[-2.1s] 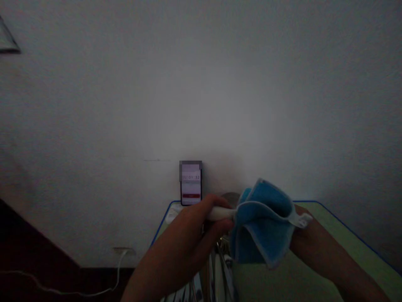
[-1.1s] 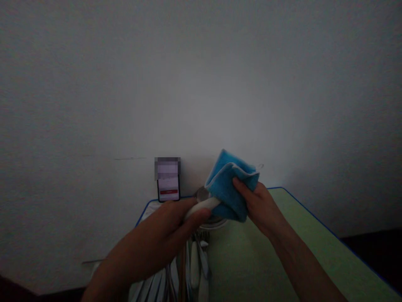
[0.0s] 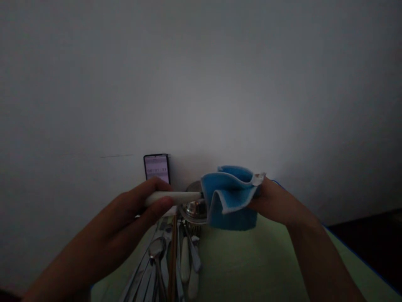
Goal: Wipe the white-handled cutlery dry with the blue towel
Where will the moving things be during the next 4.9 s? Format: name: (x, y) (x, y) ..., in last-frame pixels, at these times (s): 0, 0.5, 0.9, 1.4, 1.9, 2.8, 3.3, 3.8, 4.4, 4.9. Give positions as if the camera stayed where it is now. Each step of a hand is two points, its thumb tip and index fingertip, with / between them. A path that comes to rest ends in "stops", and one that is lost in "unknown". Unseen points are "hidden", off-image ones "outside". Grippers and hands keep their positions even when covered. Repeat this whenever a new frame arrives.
white-handled fork: (192, 197) (214, 198) (238, 224) (239, 248) (244, 240) (239, 230) (239, 228) (239, 227) (248, 244) (246, 241)
blue towel: (230, 198) (238, 186) (258, 211) (240, 223) (244, 219) (246, 212) (256, 207) (255, 217) (247, 221) (246, 221)
left hand: (172, 202)/(174, 202) (210, 207)/(208, 221) (235, 236)/(239, 253) (247, 250)/(249, 262) (245, 249)/(247, 259) (239, 245)/(243, 251) (235, 242)/(239, 248) (238, 243)/(240, 256) (249, 258)/(251, 261) (246, 255)/(249, 263)
right hand: (231, 200)/(217, 190) (235, 181)/(234, 171) (267, 204)/(258, 203) (248, 218)/(241, 220) (249, 217)/(242, 221) (256, 214)/(249, 209) (259, 213)/(263, 212) (262, 211)/(255, 207) (250, 217)/(247, 224) (249, 219)/(245, 225)

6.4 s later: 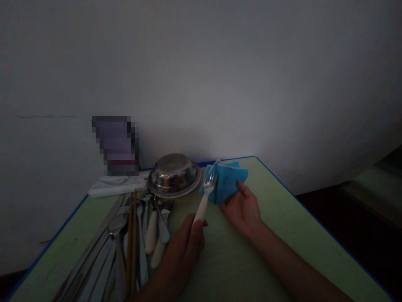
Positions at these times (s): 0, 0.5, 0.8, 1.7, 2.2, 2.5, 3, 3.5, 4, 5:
white-handled fork: (204, 202) (205, 204) (212, 210) (213, 211) (213, 211) (216, 209) (213, 208) (204, 199) (204, 201) (212, 213)
blue towel: (224, 181) (215, 183) (209, 189) (213, 195) (211, 197) (215, 196) (215, 195) (230, 179) (223, 182) (218, 193)
left hand: (201, 221)/(206, 226) (203, 222)/(206, 231) (209, 227)/(212, 236) (210, 229)/(213, 238) (210, 232)/(215, 233) (210, 228)/(214, 225) (209, 228)/(210, 213) (193, 219)/(197, 207) (199, 223)/(201, 208) (205, 237)/(213, 239)
right hand: (234, 181)/(226, 174) (226, 188)/(225, 186) (224, 185)/(218, 187) (217, 191)/(215, 197) (219, 190)/(219, 202) (224, 186)/(222, 196) (221, 189)/(221, 190) (235, 182)/(237, 179) (242, 180)/(231, 179) (225, 187)/(222, 198)

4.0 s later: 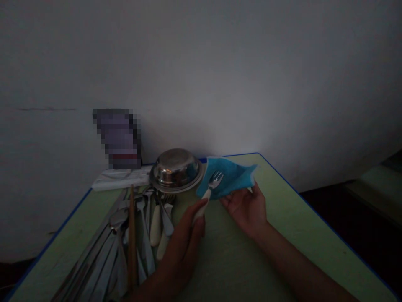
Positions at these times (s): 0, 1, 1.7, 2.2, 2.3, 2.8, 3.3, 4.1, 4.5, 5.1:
white-handled fork: (207, 196) (215, 209) (216, 207) (217, 208) (218, 208) (218, 210) (217, 209) (211, 201) (220, 208) (219, 209)
blue towel: (227, 178) (221, 189) (224, 189) (223, 188) (223, 189) (223, 187) (219, 188) (222, 180) (223, 186) (220, 187)
left hand: (202, 219)/(204, 203) (207, 232)/(216, 234) (208, 230)/(215, 235) (209, 232)/(218, 236) (210, 235)/(218, 238) (210, 234)/(223, 233) (211, 235)/(222, 230) (204, 231)/(216, 227) (210, 241)/(222, 239) (210, 242)/(222, 239)
right hand: (246, 176)/(235, 174) (228, 183)/(225, 194) (230, 181)/(234, 198) (229, 181)/(228, 193) (232, 179)/(228, 192) (228, 180)/(224, 185) (224, 185)/(221, 185) (234, 180)/(225, 177) (229, 182)/(224, 191) (225, 182)/(220, 186)

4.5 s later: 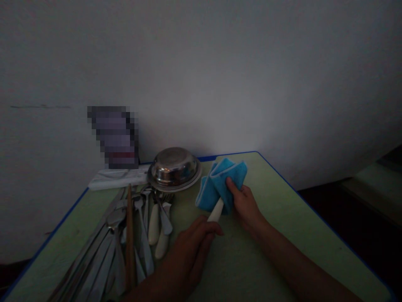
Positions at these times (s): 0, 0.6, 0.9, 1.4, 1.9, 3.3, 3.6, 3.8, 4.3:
white-handled fork: (219, 206) (217, 207) (216, 207) (215, 204) (207, 195) hidden (205, 193) (202, 191) (201, 193)
blue towel: (221, 184) (219, 185) (224, 180) (225, 178) (221, 180) (225, 184) (229, 188) (225, 191) (236, 177)
left hand: (209, 238)/(221, 237) (209, 239)/(221, 236) (203, 237)/(214, 240) (199, 234)/(210, 233) (199, 224)/(200, 214) unknown
right hand: (227, 180)/(223, 189) (224, 180)/(218, 184) (229, 175)/(224, 178) (235, 174)/(228, 174) (227, 181)/(224, 176) (249, 169)/(228, 171) (252, 165)/(245, 164) (225, 187)/(227, 181) (228, 192)/(228, 188)

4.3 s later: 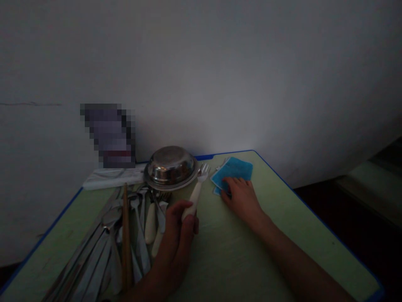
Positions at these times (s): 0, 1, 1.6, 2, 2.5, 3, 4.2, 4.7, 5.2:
white-handled fork: (197, 190) (200, 191) (200, 191) (201, 191) (203, 197) (213, 207) (215, 209) (215, 207) (211, 203)
blue towel: (232, 174) (234, 183) (233, 184) (234, 188) (212, 171) (217, 180) (218, 196) (222, 192) (241, 175)
left hand: (187, 215)/(190, 207) (189, 215)/(191, 209) (188, 216)/(191, 209) (189, 217)/(193, 209) (195, 219)/(199, 211) (204, 230)/(208, 222) (206, 230)/(212, 224) (205, 228)/(210, 223) (196, 219)/(201, 220)
right hand: (225, 190)/(224, 186) (242, 189)/(236, 196) (227, 203)/(224, 199) (238, 182)/(245, 182) (221, 188)/(221, 185) (220, 184)/(224, 174) (225, 189)/(212, 174) (236, 185)/(228, 179) (255, 166)/(255, 169)

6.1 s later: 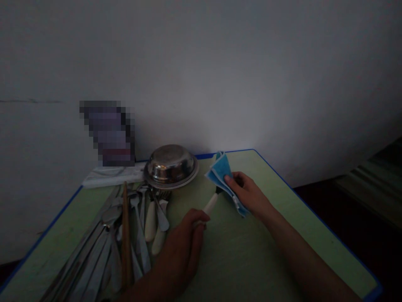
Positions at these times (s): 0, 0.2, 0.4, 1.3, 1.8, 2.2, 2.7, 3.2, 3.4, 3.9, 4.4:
white-handled fork: (213, 200) (213, 201) (214, 199) (199, 165) (160, 156) (156, 144) (129, 132) (126, 140) (128, 139) (126, 154) (140, 159)
blue towel: (224, 180) (224, 182) (225, 182) (224, 161) (190, 143) (181, 139) (164, 116) (182, 109) (185, 119) (192, 122) (172, 167)
left hand: (199, 227)/(205, 221) (200, 227)/(206, 222) (197, 223)/(204, 219) (184, 175)/(187, 170) (140, 171)/(155, 175) (138, 154)/(151, 148) (115, 139)/(137, 161) (109, 149)/(130, 170) (114, 147)/(134, 166) (120, 161)/(138, 177) (129, 168)/(130, 193)
right hand: (226, 176)/(226, 181) (221, 183)/(219, 187) (223, 180)/(220, 188) (218, 156)/(214, 157) (181, 138)/(183, 150) (171, 115)/(177, 138) (181, 95)/(177, 107) (196, 97)/(188, 95) (206, 107)/(198, 105) (205, 112)/(193, 116) (163, 161)/(169, 143)

